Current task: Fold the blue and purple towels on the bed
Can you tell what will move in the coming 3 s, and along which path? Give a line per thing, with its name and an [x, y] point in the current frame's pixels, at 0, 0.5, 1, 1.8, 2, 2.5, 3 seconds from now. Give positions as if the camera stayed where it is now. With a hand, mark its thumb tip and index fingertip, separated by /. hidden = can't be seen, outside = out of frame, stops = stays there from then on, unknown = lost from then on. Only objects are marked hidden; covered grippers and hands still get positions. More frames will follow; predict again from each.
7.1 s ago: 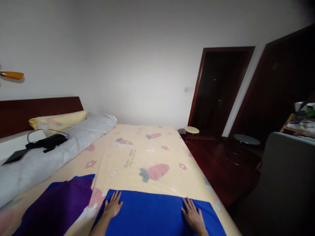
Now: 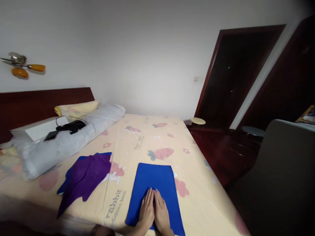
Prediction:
left hand: [149, 204]/[153, 191] [137, 210]/[136, 196] [150, 198]/[152, 186] [144, 190]/[147, 180] [145, 187]/[146, 177] [139, 186]/[143, 175] [136, 189]/[143, 174]
right hand: [154, 204]/[153, 192] [169, 214]/[173, 201] [154, 200]/[154, 189] [151, 194]/[152, 183] [155, 190]/[156, 181] [157, 185]/[157, 175] [167, 181]/[168, 173]

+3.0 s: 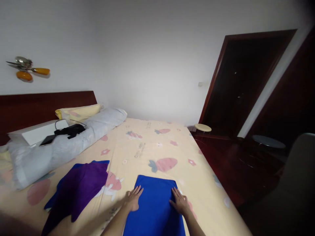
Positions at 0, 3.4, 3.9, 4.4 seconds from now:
left hand: [134, 207]/[143, 188] outside/[138, 234] outside [123, 227]/[132, 219]

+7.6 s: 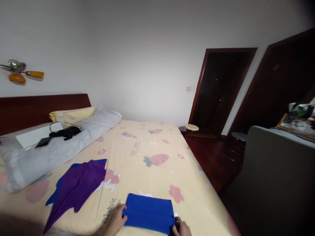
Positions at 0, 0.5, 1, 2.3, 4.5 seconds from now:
blue towel: [149, 212] [149, 211] [149, 211] [148, 212] [196, 163]
left hand: [121, 217]/[126, 210] [140, 235]/[150, 215] [121, 222]/[133, 211] [129, 219]/[134, 201] [145, 229]/[150, 213]

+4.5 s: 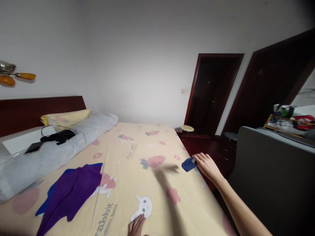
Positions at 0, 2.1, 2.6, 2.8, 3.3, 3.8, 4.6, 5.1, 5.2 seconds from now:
blue towel: [191, 164] [205, 201] stops
purple towel: [72, 192] [72, 191] [73, 191] [77, 186] [136, 205] [137, 206] [146, 209] [157, 209] [158, 209]
left hand: [142, 234]/[147, 216] [80, 212]/[82, 209] [81, 200]/[84, 197] [93, 183]/[97, 181] [159, 224]/[162, 222] [157, 230]/[156, 213] [115, 205]/[116, 208] [150, 211]/[151, 214] [150, 212]/[150, 214]

